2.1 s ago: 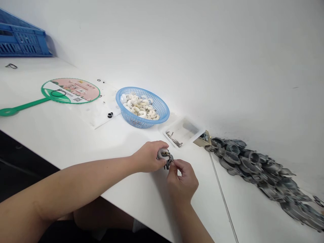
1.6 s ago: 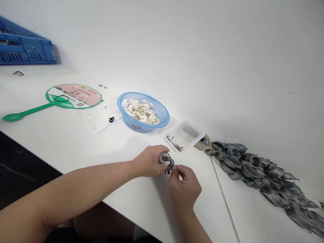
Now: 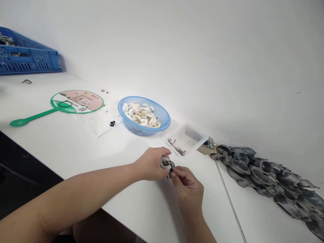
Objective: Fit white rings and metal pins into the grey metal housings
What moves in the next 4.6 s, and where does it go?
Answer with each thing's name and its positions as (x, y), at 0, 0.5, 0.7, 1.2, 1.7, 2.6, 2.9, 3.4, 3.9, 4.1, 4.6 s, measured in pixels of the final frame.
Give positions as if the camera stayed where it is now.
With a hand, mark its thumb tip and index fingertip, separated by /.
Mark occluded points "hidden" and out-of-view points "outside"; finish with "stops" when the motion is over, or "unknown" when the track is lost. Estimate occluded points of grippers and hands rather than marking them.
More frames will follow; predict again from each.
grey metal housing with white ring: (168, 165) (168, 165) (168, 166) (167, 166) (165, 169) stops
right hand: (173, 172)/(172, 171) (173, 171)/(173, 172) (173, 171)/(173, 173) (172, 170)/(172, 172) (169, 174)/(171, 164) (170, 172)/(172, 162) (169, 173)/(173, 161) stops

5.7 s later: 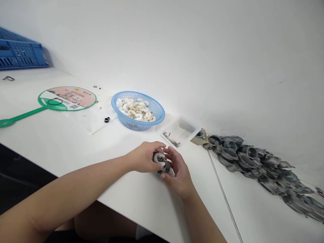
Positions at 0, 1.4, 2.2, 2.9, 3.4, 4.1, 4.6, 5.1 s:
grey metal housing with white ring: (161, 163) (274, 202) (278, 221) (294, 235) hidden hidden hidden hidden
left hand: (161, 166)/(166, 146) (156, 151)/(153, 146) (155, 152)/(152, 146) (155, 153)/(152, 148) (155, 147)/(153, 143) (154, 155)/(160, 150) (155, 161)/(160, 153) (155, 151)/(161, 150)
right hand: (161, 172)/(168, 148) (269, 194)/(294, 202) (274, 212)/(297, 223) outside (169, 166)/(174, 154) (153, 161)/(148, 150) (151, 160)/(151, 162) (152, 155)/(149, 148)

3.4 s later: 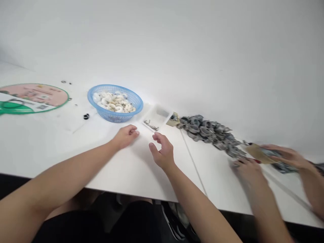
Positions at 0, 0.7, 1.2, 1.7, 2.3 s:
left hand: (138, 132)/(137, 129) (139, 138)/(143, 133) (140, 143)/(143, 136) (139, 135)/(144, 133) (143, 142)/(145, 125)
right hand: (151, 143)/(154, 134) (138, 143)/(133, 135) (137, 143)/(136, 144) (137, 138)/(134, 134) (137, 140)/(139, 143)

